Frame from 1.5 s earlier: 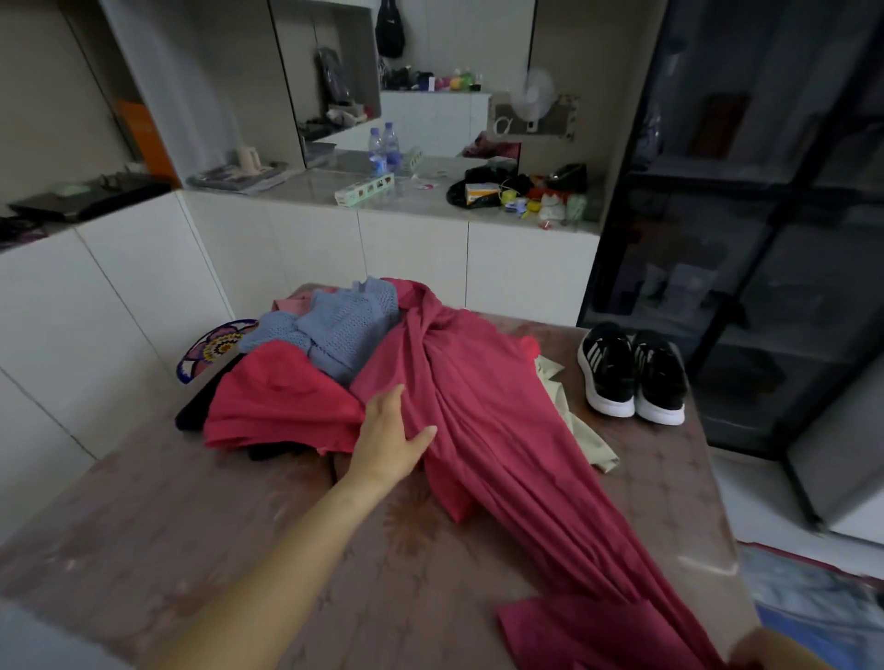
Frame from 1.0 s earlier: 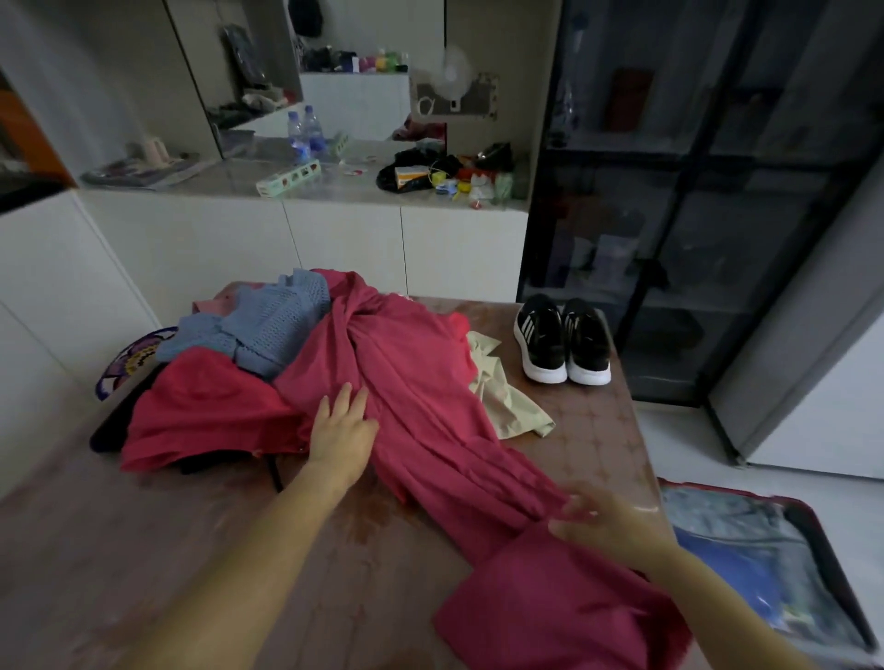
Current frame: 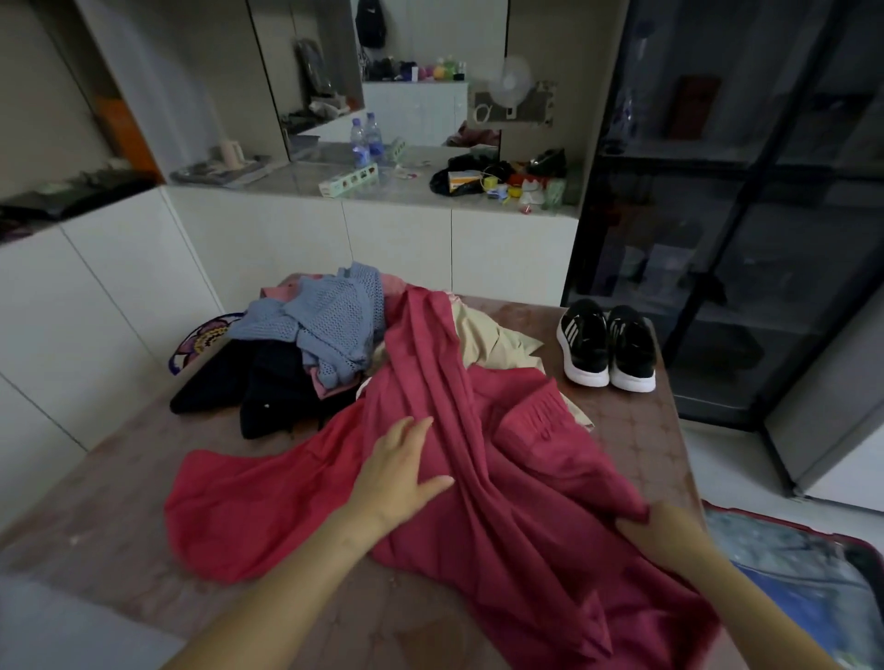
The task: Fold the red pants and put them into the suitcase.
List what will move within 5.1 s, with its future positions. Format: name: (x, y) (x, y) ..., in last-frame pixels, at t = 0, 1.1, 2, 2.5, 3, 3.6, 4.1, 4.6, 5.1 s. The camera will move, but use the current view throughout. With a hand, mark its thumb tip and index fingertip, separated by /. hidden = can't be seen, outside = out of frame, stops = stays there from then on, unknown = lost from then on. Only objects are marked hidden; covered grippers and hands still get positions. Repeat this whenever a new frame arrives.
dark red pants: (532, 504) (559, 583) (555, 556) (579, 536) (573, 508) (514, 436) (522, 403) (547, 422) (549, 473)
left hand: (451, 474)/(428, 411) (526, 468)/(534, 367) (503, 407)/(487, 402) (470, 363)/(477, 336) (598, 379)/(598, 362) (435, 244)/(435, 227) (414, 186)/(406, 161) (385, 196)/(398, 185) (544, 239)/(564, 211)
right hand: (610, 523)/(631, 537) (669, 519)/(682, 515) (704, 374)/(689, 364) (715, 299)/(706, 290) (748, 271)/(732, 253) (718, 243)/(733, 218) (705, 188)/(735, 133) (866, 175)/(844, 143) (603, 235)/(599, 220)

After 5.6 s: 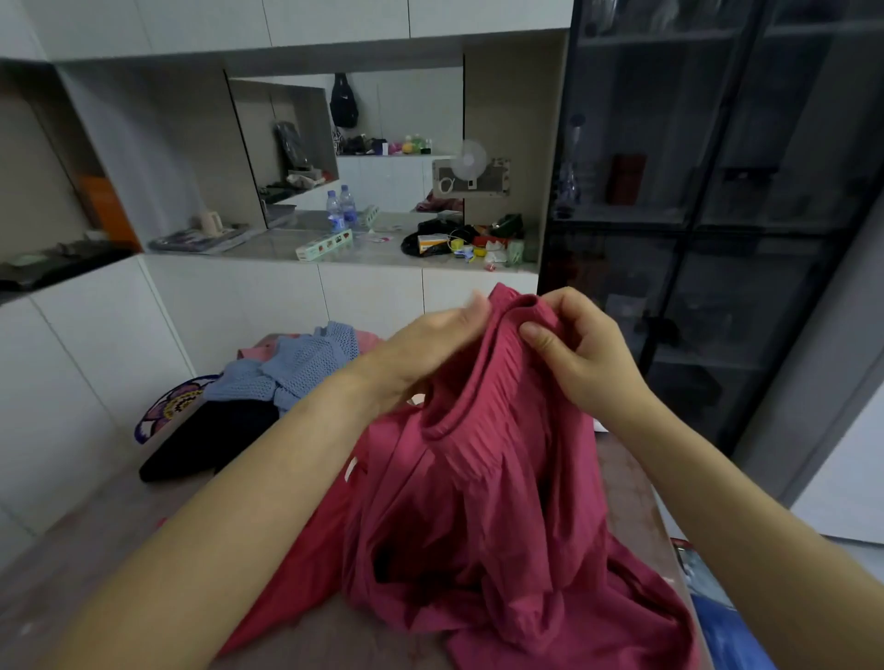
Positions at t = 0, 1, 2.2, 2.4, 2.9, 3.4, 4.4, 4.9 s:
dark red pants: (497, 504) (403, 502) outside outside outside outside (670, 649) (523, 614)
left hand: (501, 302)/(514, 326) (241, 292)/(247, 279) (300, 350)/(294, 328) (286, 353)/(279, 333) (554, 505)/(583, 459) (545, 571)/(529, 486) outside (273, 584)/(282, 563)
right hand: (516, 326)/(528, 319) (494, 631)/(486, 601) outside outside outside/(652, 479) (628, 508)/(619, 441) (792, 278)/(823, 209) (750, 321)/(772, 279)

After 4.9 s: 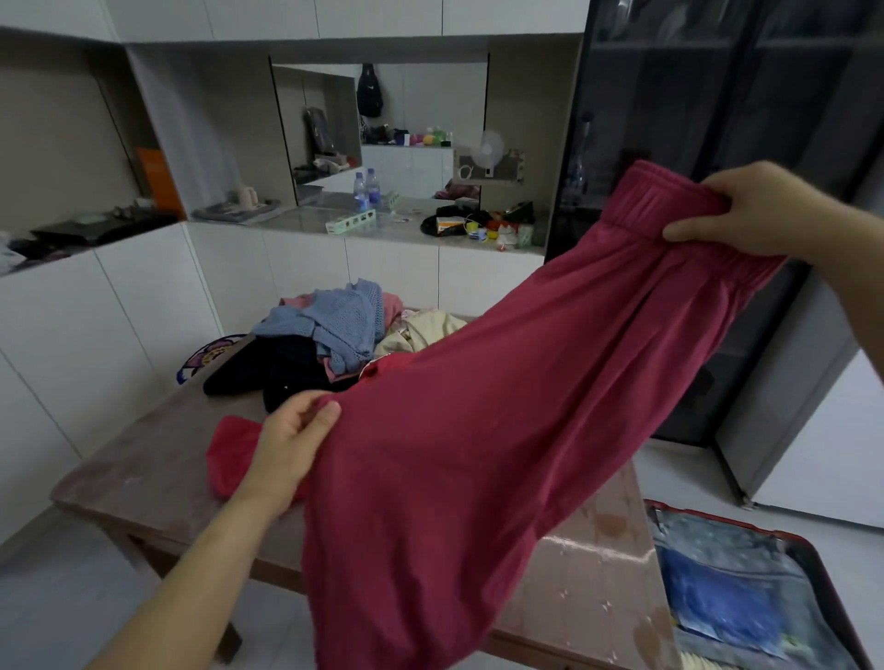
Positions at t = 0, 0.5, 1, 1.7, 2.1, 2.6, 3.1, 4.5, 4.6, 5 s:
dark red pants: (504, 421) (540, 367) (555, 386) (559, 394) (552, 431) (533, 462) (559, 443) (553, 488) (552, 493) (558, 466)
left hand: (340, 407)/(345, 397) (414, 357)/(419, 358) (474, 374)/(469, 367) (579, 316)/(576, 308) (527, 429)/(545, 405) (528, 398)/(522, 378) (560, 343)/(554, 343) (542, 456)/(541, 423) (536, 434)/(534, 412) (535, 374)/(531, 371)
right hand: (655, 233)/(681, 215) (650, 162)/(691, 136) (612, 253)/(624, 243) (619, 330)/(621, 320) (583, 439)/(592, 420) (585, 418)/(595, 394) (635, 376)/(639, 373) (589, 445)/(594, 434) (594, 441)/(604, 425) (612, 403)/(622, 403)

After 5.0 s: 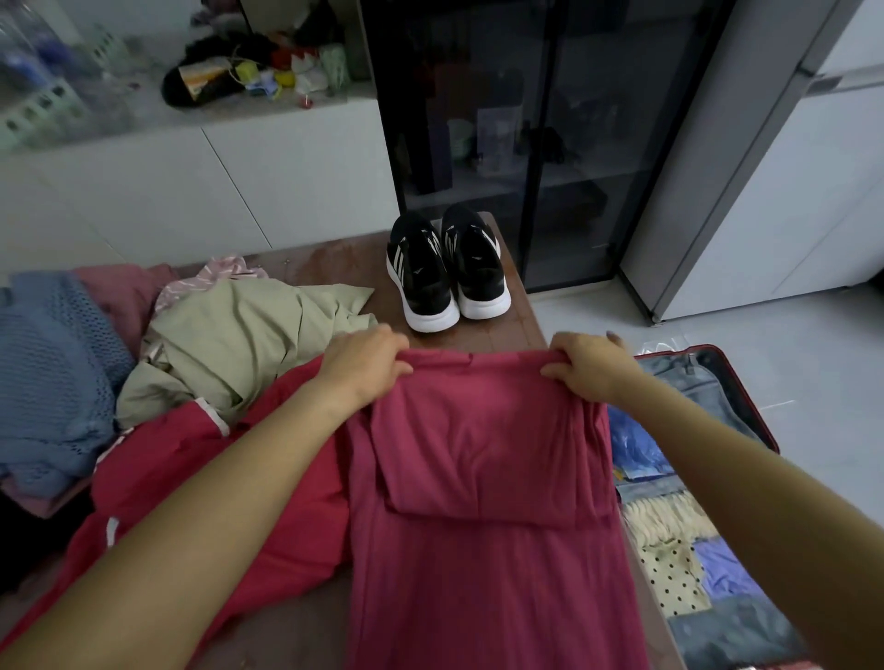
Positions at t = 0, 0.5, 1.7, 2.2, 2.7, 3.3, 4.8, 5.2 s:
dark red pants: (490, 504) (506, 538) (507, 603) (510, 515) (519, 609) outside outside outside
left hand: (413, 359)/(407, 349) (400, 428)/(400, 421) (445, 481)/(434, 452) (430, 357)/(415, 339) (362, 589)/(403, 540) outside/(450, 645) outside/(543, 668) outside/(747, 669)
right hand: (542, 360)/(553, 352) (594, 414)/(601, 409) (551, 487)/(565, 449) (551, 358)/(567, 336) (644, 603)/(631, 566) outside outside/(742, 644) outside

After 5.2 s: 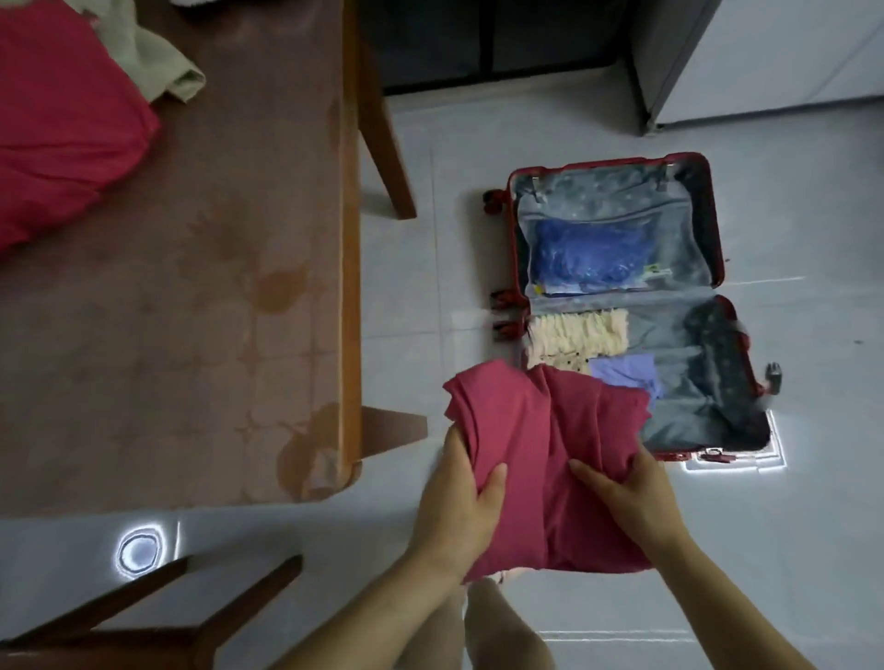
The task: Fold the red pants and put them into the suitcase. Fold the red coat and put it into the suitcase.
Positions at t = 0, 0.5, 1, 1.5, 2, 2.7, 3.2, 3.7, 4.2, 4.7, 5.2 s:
dark red pants: (546, 470) (602, 447) (599, 419) (584, 425) (587, 420) (590, 418) (588, 431) (589, 426) (576, 405) hidden hidden
left hand: (508, 451)/(469, 401) (551, 438)/(542, 411) (562, 419)/(544, 403) (543, 426)/(529, 407) (560, 440)/(565, 428) (571, 415)/(571, 394) (582, 454)/(568, 439) (580, 435)/(567, 428) (557, 392)/(546, 398) (458, 170)/(452, 173) (83, 177)/(74, 174)
right hand: (568, 464)/(595, 446) (645, 448)/(652, 440) (637, 419)/(644, 413) (626, 432)/(630, 427) (598, 433)/(591, 428) (602, 415)/(601, 395) (609, 436)/(611, 449) (605, 423)/(596, 422) (580, 389)/(572, 380) (452, 194)/(430, 157) (238, 107)/(205, 77)

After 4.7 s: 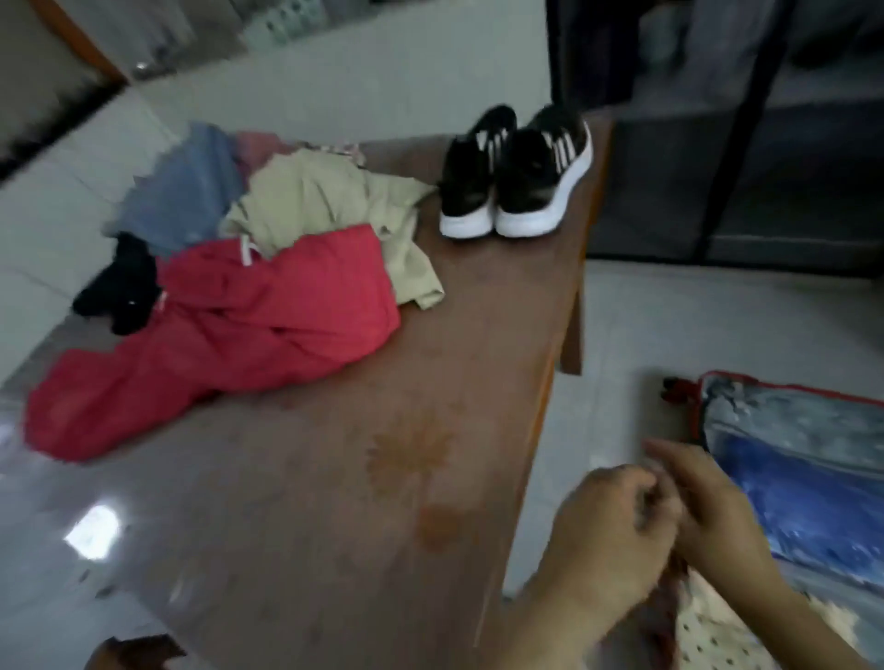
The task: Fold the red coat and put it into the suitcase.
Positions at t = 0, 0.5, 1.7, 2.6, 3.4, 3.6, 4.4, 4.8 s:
red coat with white stripes: (235, 325) (235, 325) (207, 350) (262, 395) (268, 393) (268, 355) (264, 357) (265, 365)
left hand: (668, 487)/(655, 469) (336, 396)/(331, 382) (174, 357)/(183, 319) (149, 454)/(150, 433) (181, 330)/(181, 327) (188, 223)/(196, 222) (161, 297)/(178, 268) (202, 317)/(214, 338)
right hand: (646, 479)/(634, 446) (468, 387)/(452, 355) (276, 280)/(285, 273) (369, 359)/(394, 378) (353, 352)/(378, 314) (359, 349)/(373, 336) (319, 406)/(353, 397) (108, 486)/(128, 480)

